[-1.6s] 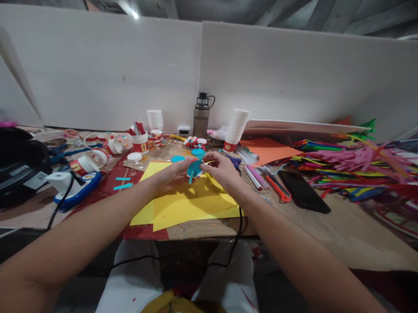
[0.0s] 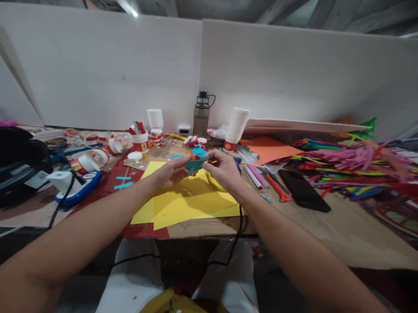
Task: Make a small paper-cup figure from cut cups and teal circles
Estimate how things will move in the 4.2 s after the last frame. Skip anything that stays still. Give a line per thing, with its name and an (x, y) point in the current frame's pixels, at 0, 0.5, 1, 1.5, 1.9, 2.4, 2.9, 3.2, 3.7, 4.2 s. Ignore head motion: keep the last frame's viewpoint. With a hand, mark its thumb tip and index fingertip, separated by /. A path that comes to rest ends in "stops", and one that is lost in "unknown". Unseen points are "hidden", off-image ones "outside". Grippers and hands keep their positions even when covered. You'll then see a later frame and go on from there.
teal paper circle with two tabs: (194, 165) (199, 173) (196, 191) stops
cut paper cup with orange circle: (188, 163) (184, 155) (187, 156) (188, 152) (187, 150) (185, 151) (183, 150) stops
blue hot glue gun: (236, 161) (236, 161) (236, 161) (228, 159) (235, 147) (244, 130) (220, 137) (214, 145) stops
left hand: (191, 156)/(198, 159) (179, 145)/(189, 147) (195, 168)/(195, 151) (184, 150)/(191, 147) (180, 146)/(189, 146) (181, 147)/(186, 145) (176, 141)/(183, 144) stops
right hand: (202, 163)/(204, 162) (203, 167)/(206, 162) (200, 177)/(201, 172) (226, 165)/(231, 161) unknown

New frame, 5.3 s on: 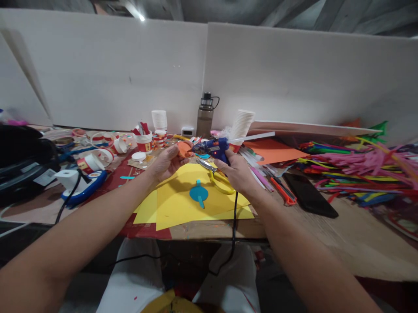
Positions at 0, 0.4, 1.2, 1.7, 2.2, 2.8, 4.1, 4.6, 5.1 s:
teal paper circle with two tabs: (199, 193) (199, 193) (199, 193) (199, 193) (199, 193) (199, 193) (199, 193) (197, 193) (201, 182)
blue hot glue gun: (217, 147) (215, 149) (221, 147) (216, 149) (216, 149) (218, 150) (241, 159) (243, 165) (243, 165)
right hand: (214, 159)/(211, 151) (212, 161)/(209, 160) (216, 158)/(213, 147) (213, 161)/(208, 152) (213, 161)/(210, 160) (213, 160)/(209, 151) (240, 159)/(246, 161) (200, 195)/(204, 188) (206, 178)/(208, 176)

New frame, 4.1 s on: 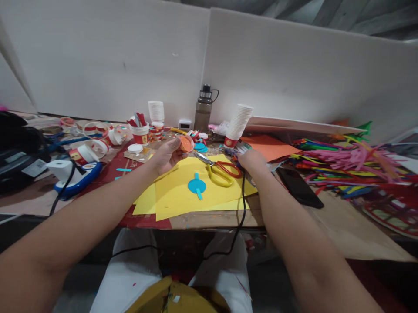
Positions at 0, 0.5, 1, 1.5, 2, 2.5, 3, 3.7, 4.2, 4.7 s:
teal paper circle with two tabs: (197, 185) (196, 186) (200, 175) (202, 159) (204, 159) (205, 159) (203, 159) (202, 160) stops
cut paper cup with orange circle: (186, 143) (186, 146) (188, 145) (193, 153) hidden hidden hidden hidden hidden hidden
left hand: (180, 137)/(188, 139) (181, 138)/(189, 141) (183, 140)/(190, 141) (191, 152)/(201, 147) (197, 157)/(205, 153) (201, 156)/(208, 154) (203, 161)/(207, 158) (204, 162)/(207, 160) stops
right hand: (237, 153)/(243, 155) (198, 188)/(202, 181) (205, 171)/(206, 169) (207, 156)/(210, 153) (209, 154)/(209, 153) (212, 154)/(209, 153) (209, 154)/(207, 154) (206, 155)/(204, 160) (208, 153)/(206, 155) (203, 157)/(204, 156)

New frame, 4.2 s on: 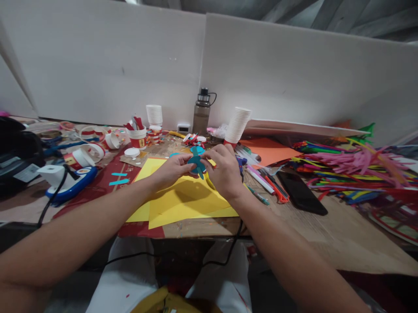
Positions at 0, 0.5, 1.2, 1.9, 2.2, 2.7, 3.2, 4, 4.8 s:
left hand: (200, 166)/(202, 164) (201, 165)/(202, 165) (201, 164)/(200, 166) (201, 167)/(199, 158) (200, 164)/(196, 166) (200, 166)/(195, 167) (198, 166)/(195, 165) (195, 160)/(192, 162) (194, 162)/(195, 159)
right hand: (204, 157)/(202, 159) (199, 161)/(200, 160) (199, 161)/(201, 162) (198, 163)/(200, 162) (198, 163)/(199, 163) (197, 167)/(201, 165) (197, 168)/(196, 166) (196, 164)/(195, 157) (197, 163)/(197, 157)

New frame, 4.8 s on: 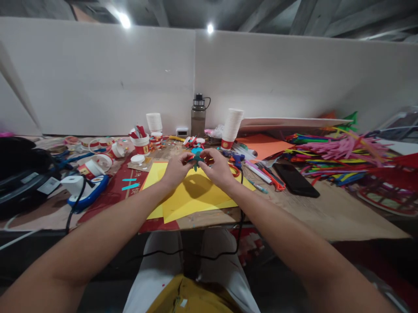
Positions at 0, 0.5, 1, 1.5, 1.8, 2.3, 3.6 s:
teal paper circle with two tabs: (197, 158) (198, 162) (198, 162) (191, 161) (190, 160) (189, 156) (188, 157)
left hand: (197, 162)/(197, 159) (200, 163)/(200, 161) (201, 161)/(199, 161) (194, 160)/(192, 158) (193, 158)/(190, 157) (191, 154)/(188, 153) (189, 157)/(185, 156)
right hand: (201, 162)/(200, 157) (202, 162)/(201, 160) (201, 164)/(201, 156) (231, 140)/(232, 139) (220, 153)/(220, 154) (212, 168)/(214, 169) (213, 168)/(214, 169)

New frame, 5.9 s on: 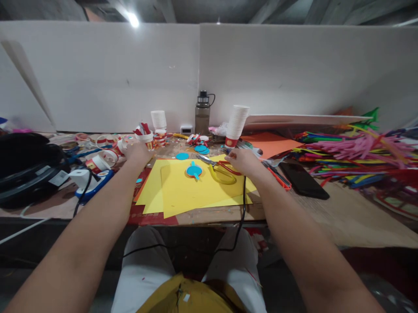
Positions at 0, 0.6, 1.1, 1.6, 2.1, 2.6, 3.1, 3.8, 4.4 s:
teal paper circle with two tabs: (194, 171) (194, 171) (194, 171) (193, 170) (194, 156) (191, 152) (194, 155) stops
cut paper cup with orange circle: (193, 176) (193, 176) (193, 176) (191, 175) (194, 158) (191, 153) (194, 157) stops
white cut cup bottom: hidden (190, 155) (185, 154) (185, 159) (184, 165) (183, 161) (187, 163) stops
right hand: (227, 157)/(229, 159) (210, 161)/(208, 155) (207, 167)/(205, 167) (203, 173)/(200, 175) (208, 158)/(202, 164) (208, 153)/(207, 155) (201, 158)/(207, 163) stops

